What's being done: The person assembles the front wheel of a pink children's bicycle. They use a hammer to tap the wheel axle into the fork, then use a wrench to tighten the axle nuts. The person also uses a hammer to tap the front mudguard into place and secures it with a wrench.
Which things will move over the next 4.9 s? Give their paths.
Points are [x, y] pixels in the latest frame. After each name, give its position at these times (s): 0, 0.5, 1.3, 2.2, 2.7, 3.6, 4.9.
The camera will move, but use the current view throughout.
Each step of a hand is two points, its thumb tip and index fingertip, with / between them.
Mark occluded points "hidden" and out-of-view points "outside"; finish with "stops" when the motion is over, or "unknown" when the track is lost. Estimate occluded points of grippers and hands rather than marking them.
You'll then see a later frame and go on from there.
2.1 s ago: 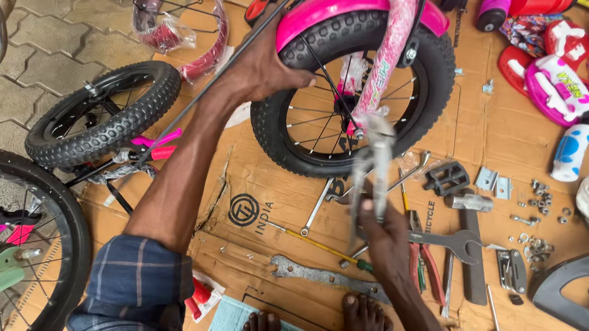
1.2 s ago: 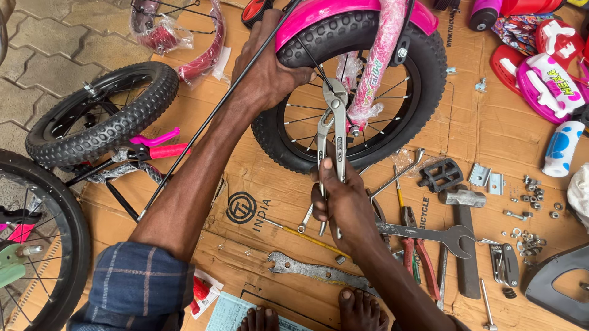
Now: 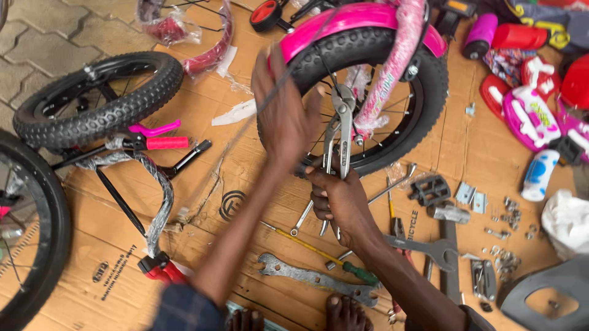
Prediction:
pink children's bicycle with front wheel: [357, 92] [357, 92] [357, 92] [366, 102] [362, 99] [373, 114] [403, 88]
silver slip-joint pliers: [340, 136] [347, 129] [350, 134] [355, 145] [360, 138] [376, 144] [331, 193]
left hand: [319, 87]/[273, 33] [354, 158]/[336, 144] [359, 159]/[337, 137] [325, 96]/[304, 50] [315, 92]/[291, 37] [332, 94]/[319, 70] [355, 90]/[340, 24]
right hand: [312, 176]/[311, 174] [320, 189]/[323, 195] [325, 186]/[333, 195] [325, 187]/[331, 198] [334, 170]/[345, 186] [349, 185]/[362, 201] [368, 214]/[369, 198]

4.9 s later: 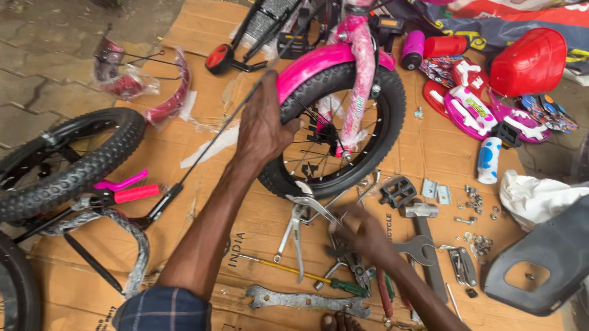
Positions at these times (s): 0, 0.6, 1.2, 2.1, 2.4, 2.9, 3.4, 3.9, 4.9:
pink children's bicycle with front wheel: [339, 115] [341, 123] [309, 125] [291, 135] [243, 136] [237, 141] [294, 132] [293, 129] [296, 124]
silver slip-joint pliers: [302, 216] [313, 238] stops
left hand: [299, 124]/[274, 74] [280, 119]/[257, 83] [262, 85]/[273, 78] [246, 78]/[256, 76] [216, 106]/[219, 104] [202, 121]/[210, 133] [223, 108]/[244, 128] [158, 78]/[169, 67] [224, 115]/[217, 74]
right hand: [337, 229]/[336, 214] [397, 143]/[420, 134] [320, 169]/[341, 143] [285, 247]/[284, 201] [209, 225]/[234, 189] [299, 148]/[296, 151] [278, 207]/[298, 149] [335, 187]/[342, 127] [352, 144]/[361, 126]

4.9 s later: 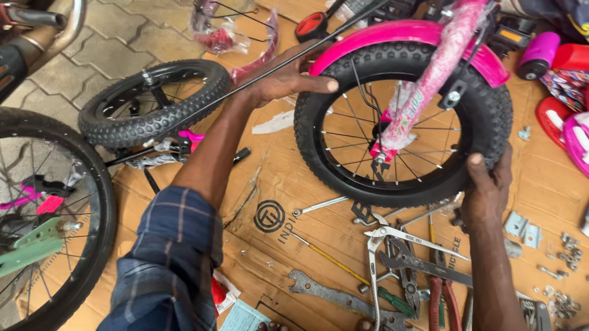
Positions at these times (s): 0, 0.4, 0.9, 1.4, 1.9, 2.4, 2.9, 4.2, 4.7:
pink children's bicycle with front wheel: [405, 115] [411, 118] [421, 121] [420, 120] [421, 117] [421, 115] [422, 117] [409, 116] [412, 116]
black-handled hammer: [509, 250] [509, 250] [509, 250] [509, 250] [509, 250] [502, 268] [509, 299] [447, 131] [459, 128]
left hand: [336, 88]/[333, 39] [356, 96]/[342, 55] [374, 70]/[351, 41] [374, 101]/[353, 41] [362, 110]/[341, 70] [362, 114]/[355, 65] [363, 113]/[351, 70] [357, 110]/[343, 68] [360, 102]/[352, 57]
right hand: [473, 155]/[486, 134] [478, 159]/[495, 141] [488, 159]/[505, 142] [463, 170]/[527, 154] [464, 149]/[516, 124] [483, 274]/[507, 274] [508, 280]/[499, 281] [435, 154]/[456, 110] [438, 141]/[460, 98]

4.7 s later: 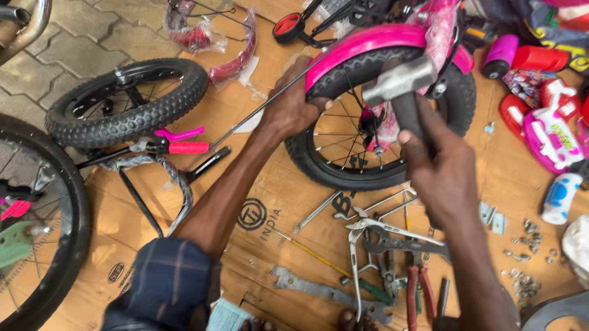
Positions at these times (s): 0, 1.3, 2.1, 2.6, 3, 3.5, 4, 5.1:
pink children's bicycle with front wheel: [379, 110] [396, 107] [392, 98] [397, 106] [386, 111] [338, 114] [343, 116] [354, 113]
black-handled hammer: [407, 112] [404, 248] [404, 248] [404, 248] [404, 248] [404, 248] [363, 243] [436, 142]
left hand: [332, 97]/[323, 54] [398, 130]/[376, 108] [458, 73]/[438, 86] [450, 86]/[431, 96] [358, 45]/[355, 44] [336, 67]/[338, 66] [341, 66]/[344, 69] [396, 13]/[404, 22]
right hand: [399, 130]/[417, 91] [471, 148]/[486, 138] [453, 144]/[466, 148] [482, 122]/[469, 117] [353, 211]/[376, 183] [367, 150]/[360, 141] [358, 259]/[377, 237] [421, 156]/[415, 148]

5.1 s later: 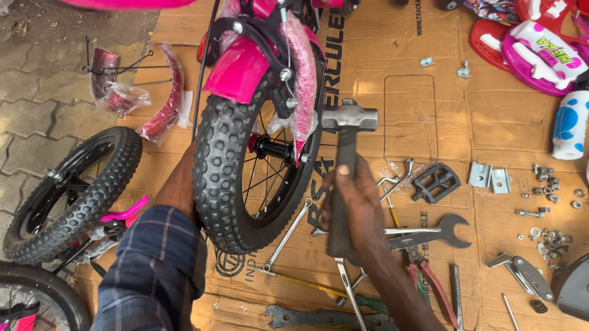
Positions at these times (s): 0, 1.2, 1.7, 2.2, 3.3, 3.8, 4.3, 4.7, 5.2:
pink children's bicycle with front wheel: [260, 143] [253, 145] [249, 150] [257, 154] [257, 159] [247, 160] [236, 176] [238, 172] [232, 190]
black-handled hammer: [346, 156] [359, 167] [351, 231] [312, 276] [312, 276] [312, 276] [312, 276] [312, 276] [336, 239]
left hand: [243, 18]/[269, 18] [232, 23]/[264, 24] [205, 82]/[238, 81] [221, 72]/[257, 79] [202, 83]/[256, 94] [190, 99]/[234, 104] [187, 37]/[224, 22] [187, 34]/[226, 21] [181, 110]/[199, 28]
right hand: [341, 174]/[341, 159] [355, 180]/[343, 185] [339, 234]/[353, 229] [229, 233]/[264, 150] [273, 265]/[263, 229] [307, 149]/[315, 131] [284, 85]/[270, 71] [284, 84]/[273, 65] [328, 241]/[359, 208]

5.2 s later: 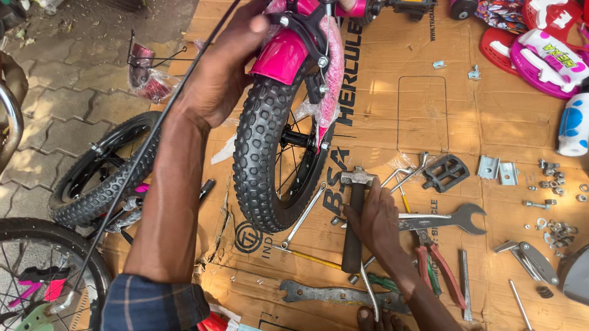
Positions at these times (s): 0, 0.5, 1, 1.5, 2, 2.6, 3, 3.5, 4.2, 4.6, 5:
pink children's bicycle with front wheel: [283, 129] [286, 132] [285, 131] [277, 132] [272, 148] [270, 134] [270, 133] [282, 129] [280, 123] [282, 125] [284, 120]
black-handled hammer: [355, 210] [373, 215] [356, 213] [344, 199] [428, 199] [396, 237] stops
silver ring wrench: [408, 177] [408, 177] [408, 177] [408, 177] [408, 177] [370, 210] [412, 165] [354, 183] [373, 219] hidden hidden
silver ring wrench: [391, 177] [391, 177] [391, 177] [391, 177] [391, 177] [391, 177] [391, 177] [391, 177] [382, 191] [410, 193] [333, 147]
left hand: [266, 43]/outside [303, 86]/outside [303, 85]/outside [298, 82]/outside [292, 214]/[280, 193] outside outside outside outside outside outside
right hand: [348, 210]/[378, 181] [363, 195]/[357, 197] [367, 198]/[352, 206] [348, 177]/[341, 190] [417, 191]/[427, 187] [386, 200]/[388, 193] [449, 117]/[444, 118] [392, 135]/[388, 133] [385, 198]/[368, 198] [406, 186]/[398, 177] [335, 147]/[331, 147]

